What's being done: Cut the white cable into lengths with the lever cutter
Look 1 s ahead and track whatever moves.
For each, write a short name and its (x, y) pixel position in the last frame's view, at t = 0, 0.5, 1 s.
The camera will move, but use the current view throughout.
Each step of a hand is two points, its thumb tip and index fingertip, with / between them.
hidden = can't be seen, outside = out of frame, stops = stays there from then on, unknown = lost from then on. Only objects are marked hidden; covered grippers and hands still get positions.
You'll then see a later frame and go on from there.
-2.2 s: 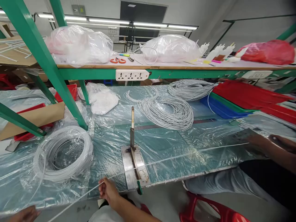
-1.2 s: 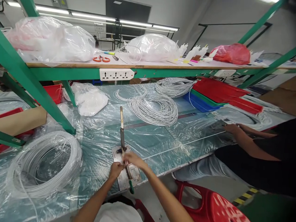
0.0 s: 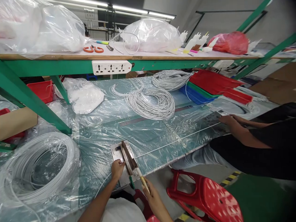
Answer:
cutter lever with wooden handle: (137, 170) (136, 173) (133, 148)
right hand: (142, 185)/(140, 178) (138, 188)/(136, 182) (148, 148)/(138, 155)

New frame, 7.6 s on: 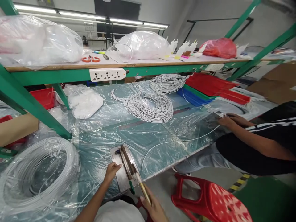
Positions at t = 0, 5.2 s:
white cable: (119, 166) (113, 175)
cutter lever with wooden handle: (139, 179) (119, 127)
left hand: (122, 163)/(117, 169) (108, 178)/(108, 180)

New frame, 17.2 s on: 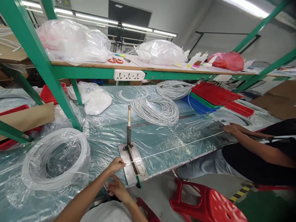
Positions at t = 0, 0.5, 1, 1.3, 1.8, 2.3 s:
white cable: (125, 164) (132, 163) stops
cutter lever with wooden handle: (129, 125) (129, 125) (129, 125) (129, 125) (129, 125) (134, 130)
left hand: (127, 164)/(124, 166) (132, 163)/(132, 165) (133, 160)/(131, 164) stops
right hand: (106, 185)/(107, 179) (92, 175)/(90, 187) (110, 198)/(111, 204) (130, 175)/(128, 180) (136, 116)/(133, 118) (142, 115)/(136, 122)

